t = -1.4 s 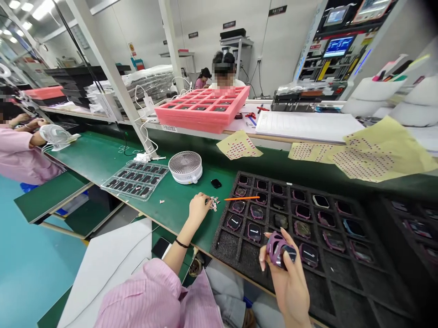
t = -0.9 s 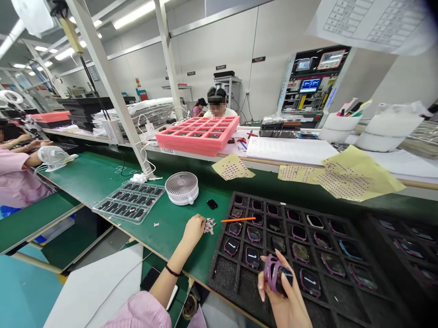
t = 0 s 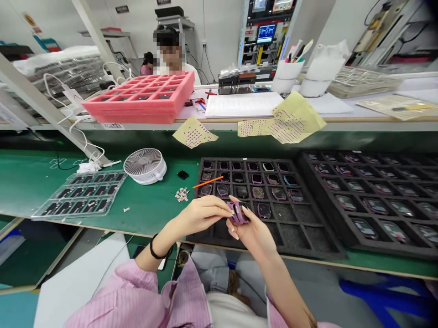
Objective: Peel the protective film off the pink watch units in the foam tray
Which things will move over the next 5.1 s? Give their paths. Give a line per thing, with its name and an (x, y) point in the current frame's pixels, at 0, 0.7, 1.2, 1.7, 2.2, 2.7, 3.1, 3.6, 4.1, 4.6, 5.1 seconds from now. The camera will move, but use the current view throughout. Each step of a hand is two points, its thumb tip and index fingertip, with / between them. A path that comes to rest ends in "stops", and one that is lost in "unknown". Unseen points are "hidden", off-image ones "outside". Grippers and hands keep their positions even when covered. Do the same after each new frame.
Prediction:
stack of purple watch units: (239, 214) (236, 224) (235, 227) (225, 237) (224, 235) (235, 230) (233, 228) (235, 218) (236, 220) (233, 244) (231, 244)
left hand: (224, 216)/(233, 218) (225, 225)/(231, 232) (226, 230)/(230, 235) (220, 245)/(212, 232) (210, 221)/(203, 215) (184, 191)/(183, 189) (183, 194)/(185, 194) (198, 198)/(202, 196) (220, 219)/(232, 219) (225, 250)/(227, 246) (228, 251)/(223, 241)
right hand: (241, 205)/(230, 196) (237, 214)/(224, 206) (234, 218)/(222, 209) (224, 231)/(214, 220) (225, 227)/(216, 212) (237, 224)/(232, 208) (234, 222)/(229, 208) (237, 209)/(227, 197) (234, 209)/(219, 203) (229, 235)/(215, 229) (228, 237)/(217, 228)

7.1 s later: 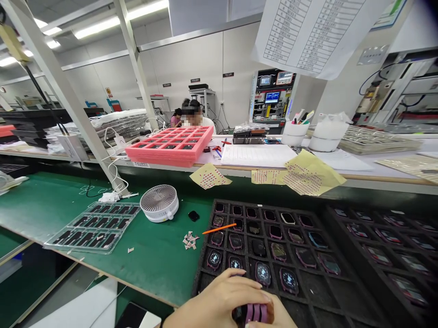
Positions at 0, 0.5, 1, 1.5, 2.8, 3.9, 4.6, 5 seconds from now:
stack of purple watch units: (255, 313) (277, 298) (293, 295) (295, 301) (315, 314) outside outside outside
left hand: outside/(272, 304) (227, 274)/(230, 252) (210, 277)/(217, 262) (221, 275)/(224, 257) (262, 287)/(260, 262) (306, 315)/(297, 282) outside outside
right hand: outside/(237, 294) (266, 306)/(264, 281) (280, 298)/(284, 280) (283, 301)/(286, 282) (304, 319)/(303, 292) outside/(356, 322) outside/(311, 321) outside

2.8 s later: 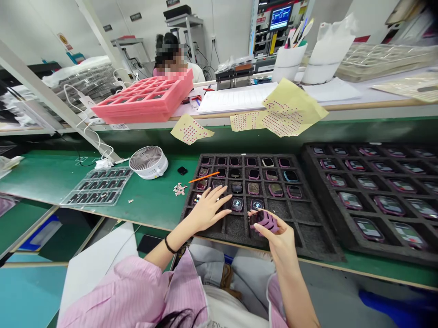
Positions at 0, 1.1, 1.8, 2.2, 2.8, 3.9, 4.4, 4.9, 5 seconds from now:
stack of purple watch units: (264, 221) (297, 238) (264, 240) (236, 247) hidden hidden hidden hidden hidden
left hand: (229, 211)/(231, 197) (260, 224)/(259, 206) (260, 250)/(280, 237) (233, 258)/(246, 243) (270, 217)/(275, 198) (193, 226)/(204, 213) (192, 200)/(200, 192) (209, 178)/(210, 178) (208, 178)/(211, 178)
right hand: (254, 225)/(259, 211) (285, 236)/(293, 223) (258, 242)/(261, 226) (230, 255)/(229, 239) (305, 199)/(304, 189) (300, 221)/(284, 214) (283, 211)/(277, 200) (217, 206)/(214, 197) (214, 204)/(211, 197)

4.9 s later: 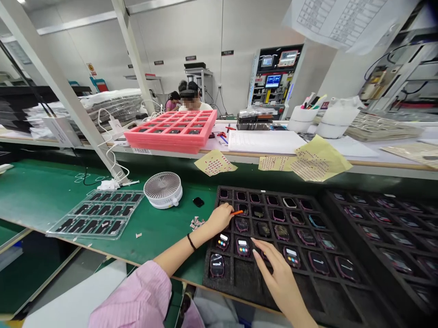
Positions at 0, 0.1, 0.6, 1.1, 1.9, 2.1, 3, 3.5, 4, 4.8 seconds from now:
orange pry stick: (235, 213) (235, 211) (217, 212) (202, 235) (227, 237) (227, 237) (227, 236) (202, 225) (193, 224) (234, 239)
purple watch unit: (222, 241) (222, 241) (222, 241) (219, 240) (235, 234) (235, 234) (232, 236) (240, 229) (220, 239) (222, 239)
purple watch unit: (243, 247) (243, 247) (243, 247) (243, 247) (243, 247) (243, 247) (243, 247) (243, 247) (243, 247) (245, 238)
left hand: (233, 213)/(233, 214) (233, 213)/(234, 213) (215, 215)/(220, 211) (201, 239)/(203, 241) (226, 238)/(228, 247) (226, 238)/(228, 247) (226, 236)/(229, 245) (212, 226)/(207, 237) (197, 224)/(194, 232) (232, 240)/(234, 253)
right hand: (256, 254)/(250, 241) (254, 252)/(247, 240) (225, 237)/(227, 238) (220, 232)/(220, 232) (231, 222)/(232, 224) (231, 221)/(233, 224) (229, 221)/(231, 226) (235, 219)/(239, 222) (223, 236)/(219, 232) (244, 229)/(241, 227)

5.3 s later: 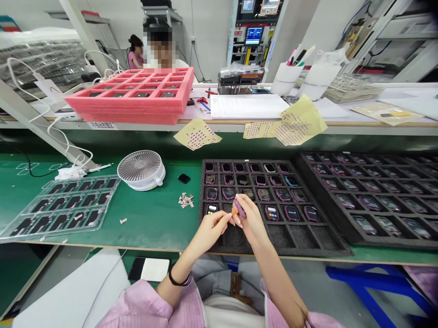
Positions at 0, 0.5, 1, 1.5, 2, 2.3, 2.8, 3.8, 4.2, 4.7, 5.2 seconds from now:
orange pry stick: (232, 212) (231, 214) (221, 211) (212, 208) (181, 201) (183, 198) (200, 205) (259, 214) (261, 215) (261, 217) (256, 210)
purple watch unit: (240, 208) (239, 209) (231, 211) (233, 206) (227, 212) (231, 210) stops
purple watch unit: (253, 213) (253, 213) (253, 213) (253, 213) (253, 213) (253, 213) (254, 213) (276, 216) (279, 217) (278, 218) (269, 214)
left hand: (231, 214)/(233, 225) (232, 215)/(234, 228) (229, 209)/(224, 219) (217, 206)/(214, 217) (184, 200)/(184, 207) (188, 198)/(187, 200) (204, 204)/(204, 206) (258, 217)/(257, 229) (260, 218)/(259, 231) (261, 218)/(260, 232) (258, 212)/(253, 228)
right hand: (236, 196)/(237, 203) (234, 197)/(235, 205) (228, 200)/(228, 203) (234, 197)/(234, 201) (231, 206)/(229, 207) (256, 207)/(260, 211) (250, 210)/(254, 212) (268, 200)/(265, 204) (270, 201)/(267, 206) (269, 202)/(268, 206) (261, 200)/(263, 212)

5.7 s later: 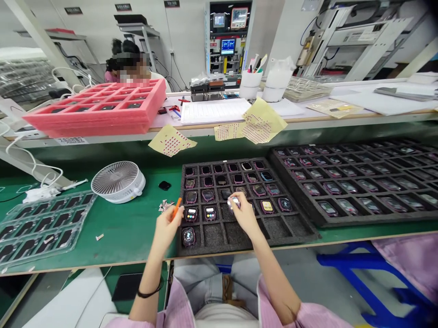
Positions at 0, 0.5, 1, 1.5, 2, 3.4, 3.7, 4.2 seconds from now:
orange pry stick: (177, 208) (166, 206) (231, 216) (243, 214) (243, 214) (223, 212) (168, 207) (187, 235)
purple watch unit: (234, 202) (230, 211) stops
purple watch unit: hidden (248, 209) (245, 209) (250, 210) (251, 211) (235, 216) (250, 203) (249, 210)
left hand: (185, 209)/(182, 220) (172, 204)/(171, 206) (228, 217)/(232, 225) (240, 216)/(241, 232) (242, 216)/(243, 231) (229, 212)/(227, 223) (175, 207)/(174, 216) (183, 239)/(190, 229)
right hand: (228, 200)/(228, 200) (247, 203)/(252, 205) (243, 200)/(244, 200) (246, 199)/(245, 204) (247, 199)/(245, 205) (235, 208)/(235, 206) (245, 200)/(245, 199) (263, 211)/(262, 202)

